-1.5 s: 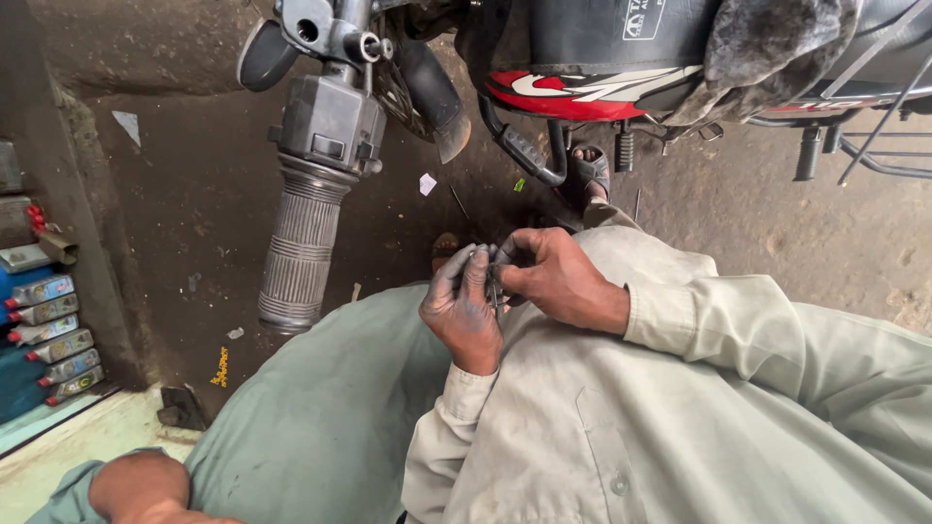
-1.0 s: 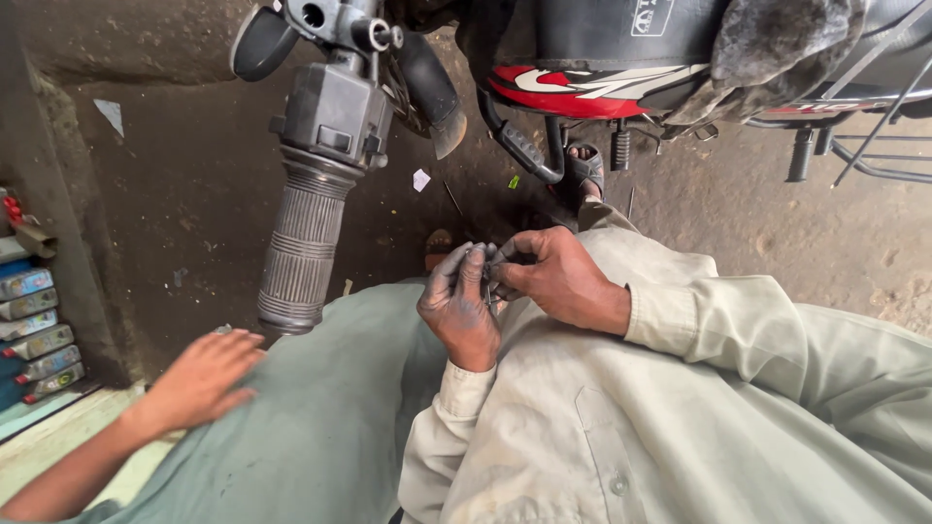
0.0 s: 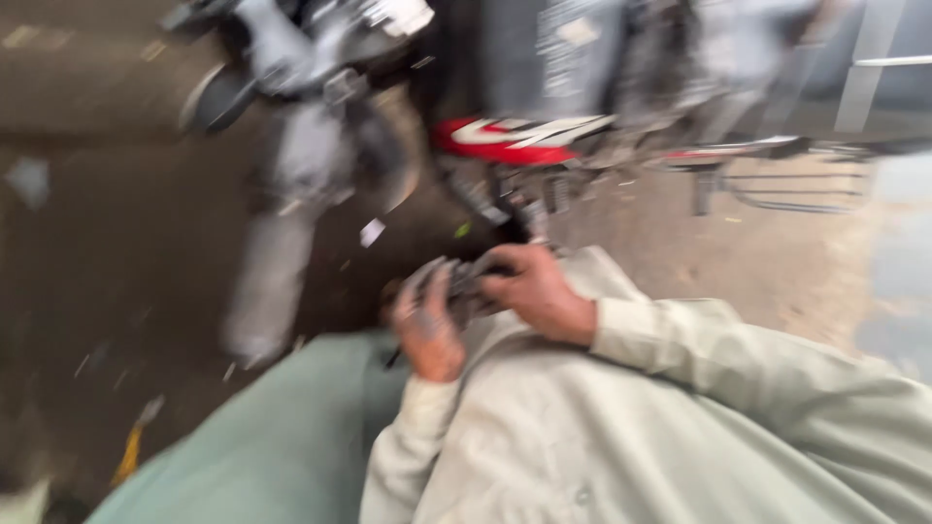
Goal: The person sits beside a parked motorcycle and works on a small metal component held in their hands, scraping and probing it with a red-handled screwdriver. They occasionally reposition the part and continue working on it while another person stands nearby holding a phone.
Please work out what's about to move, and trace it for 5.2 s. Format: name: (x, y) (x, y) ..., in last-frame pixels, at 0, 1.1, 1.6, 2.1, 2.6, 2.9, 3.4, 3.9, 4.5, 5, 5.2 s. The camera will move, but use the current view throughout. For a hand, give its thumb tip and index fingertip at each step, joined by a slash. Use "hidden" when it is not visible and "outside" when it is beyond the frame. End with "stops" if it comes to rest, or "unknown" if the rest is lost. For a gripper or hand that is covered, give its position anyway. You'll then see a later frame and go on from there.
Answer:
small dark metal component: (463, 282) (479, 255) (449, 253) (502, 225) (451, 345) (434, 406) (460, 428) (465, 442) (480, 441) (476, 442) (471, 439)
dirty grey rag: (696, 73) (672, 115) (819, 77) (867, 65) (589, 346) (519, 436) (508, 358) (495, 384) (472, 397) (464, 410) (463, 445)
left hand: (440, 271)/(443, 259) (461, 242)/(462, 236) (430, 242)/(433, 237) (502, 222)/(490, 205) (427, 339)/(428, 330) (416, 404)/(417, 395) (443, 426)/(443, 411) (449, 439)/(445, 426) stops
right hand: (478, 277)/(471, 279) (674, 121)/(675, 90) (929, 22)/(890, 14) (773, 138)/(789, 97) (637, 210)/(626, 207) (574, 290)/(564, 274) (525, 258)/(541, 266) (519, 254)/(532, 264) (518, 252)/(527, 259) (510, 256)/(517, 259) (507, 276)/(501, 272)

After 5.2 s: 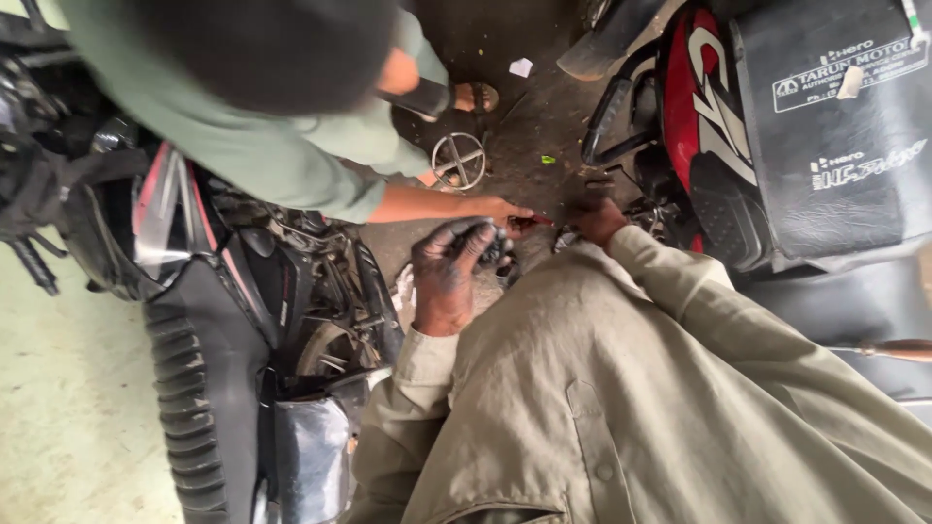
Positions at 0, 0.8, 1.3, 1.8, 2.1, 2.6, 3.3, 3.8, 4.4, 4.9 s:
small dark metal component: (494, 246) (503, 262) (507, 263) (507, 264) (508, 262) (519, 266) (516, 267) (516, 270) (515, 271) (524, 272)
red-handled screwdriver: (536, 220) (709, 208) (611, 368) hidden hidden hidden hidden hidden hidden (669, 259)
left hand: (487, 230)/(490, 222) (498, 242)/(500, 233) (501, 240)/(506, 231) (500, 236)/(506, 227) (503, 235)/(510, 226) (523, 244)/(524, 231) (516, 247)/(518, 233) (512, 250)/(518, 239) (512, 249)/(517, 238) (515, 247)/(527, 247)
right hand: (567, 214)/(564, 207) (747, 180)/(757, 176) (652, 252)/(651, 237) (597, 259)/(601, 247) (593, 260)/(599, 248) (600, 262)/(604, 250) (592, 261)/(595, 250) (591, 263)/(592, 251) (589, 262)/(590, 248) (561, 255)/(560, 245)

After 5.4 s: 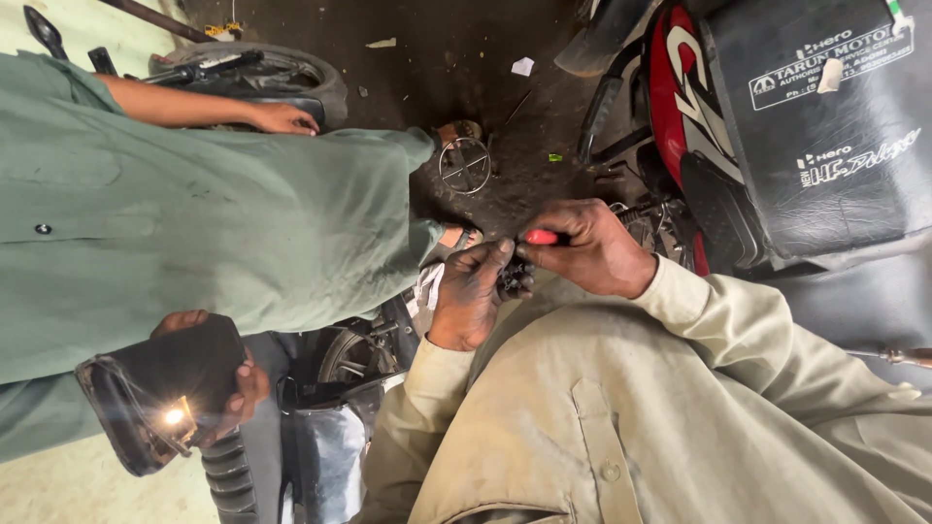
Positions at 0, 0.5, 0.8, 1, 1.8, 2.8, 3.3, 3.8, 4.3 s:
small dark metal component: (514, 275) (513, 269) (512, 269) (512, 266) (520, 251) (519, 210) (523, 204) (517, 192) (507, 162)
red-handled screwdriver: (540, 237) (567, 243) (566, 246) (569, 243) (568, 227) (604, 202) (599, 213) (597, 210) (578, 172)
left hand: (505, 245)/(521, 255) (499, 234)/(510, 242) (499, 233)/(509, 238) (499, 235)/(504, 237) (498, 233)/(505, 223) (507, 210)/(512, 191) (510, 207)/(518, 186) (502, 197)/(510, 173) (500, 166)/(508, 144)
right hand: (524, 253)/(527, 242) (536, 276)/(531, 265) (533, 275)/(526, 263) (537, 270)/(530, 256) (535, 247)/(542, 253) (560, 218)/(555, 210) (553, 222)/(544, 203) (552, 213)/(542, 198) (527, 171)/(522, 156)

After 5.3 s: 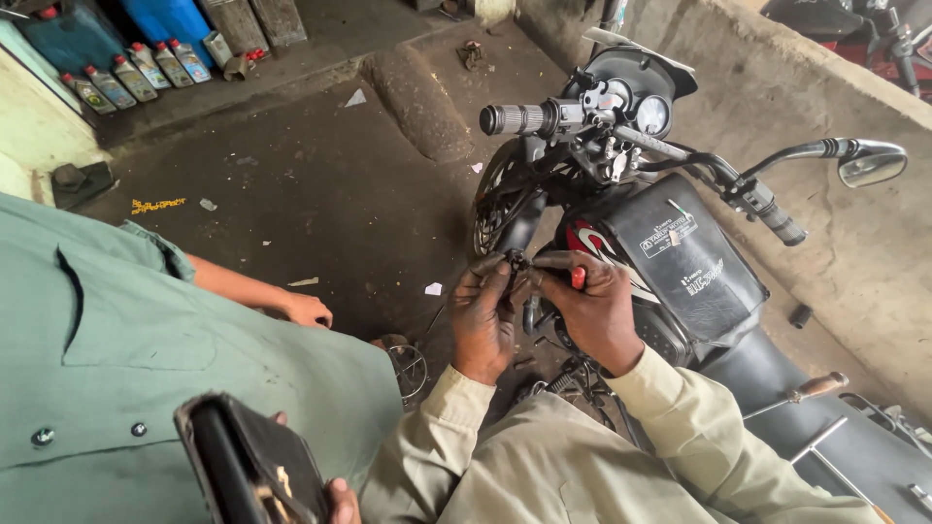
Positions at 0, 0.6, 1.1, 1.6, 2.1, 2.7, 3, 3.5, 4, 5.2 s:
red-handled screwdriver: (577, 277) (556, 293) (552, 295) (553, 291) (560, 297) (568, 278) (536, 310) (516, 323) (596, 290) (568, 304)
right hand: (538, 277)/(537, 267) (528, 276)/(533, 265) (528, 282)/(528, 270) (530, 282)/(528, 268) (530, 284)/(532, 273) (537, 276)/(530, 264) (528, 303)/(512, 266) (512, 319)/(499, 300) (617, 253)/(595, 283) (544, 306)/(535, 293)

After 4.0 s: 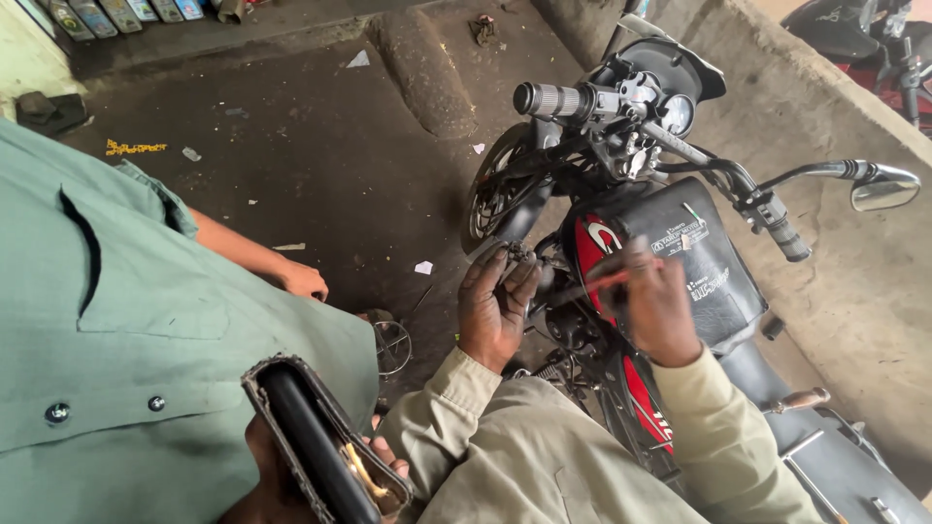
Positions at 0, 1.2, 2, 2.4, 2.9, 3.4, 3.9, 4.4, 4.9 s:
red-handled screwdriver: (604, 282) (580, 293) (577, 302) (576, 308) (568, 315) (568, 315) (564, 318) (561, 326) (559, 324)
right hand: (631, 247)/(604, 275) (555, 294)/(548, 279) (544, 289)/(547, 282) (544, 292)/(553, 280) (535, 293)/(543, 283) (537, 290)/(550, 282) (536, 291)/(547, 287) (532, 299)/(543, 290) (528, 299)/(539, 288)

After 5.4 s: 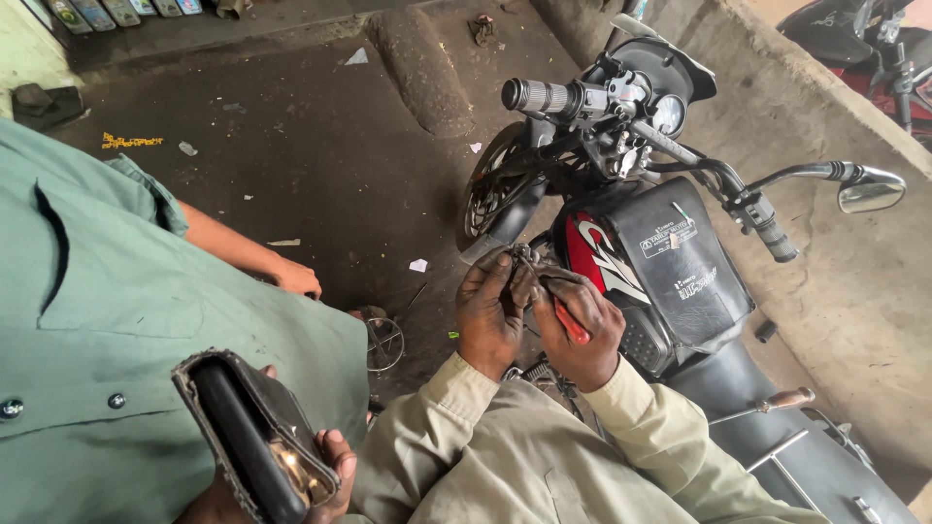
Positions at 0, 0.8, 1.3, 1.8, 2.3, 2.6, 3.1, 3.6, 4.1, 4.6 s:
red-handled screwdriver: (566, 317) (569, 314) (569, 311) (571, 309) (563, 308) (560, 306) (564, 308) (559, 305) (541, 317) (541, 317)
right hand: (536, 291)/(550, 284) (536, 287)/(550, 281) (537, 282)/(550, 276) (539, 281)/(546, 275) (531, 284)/(541, 276) (528, 285)/(536, 270) (530, 287)/(536, 271) (527, 287)/(533, 271) (515, 303)/(525, 281) (516, 301)/(523, 279)

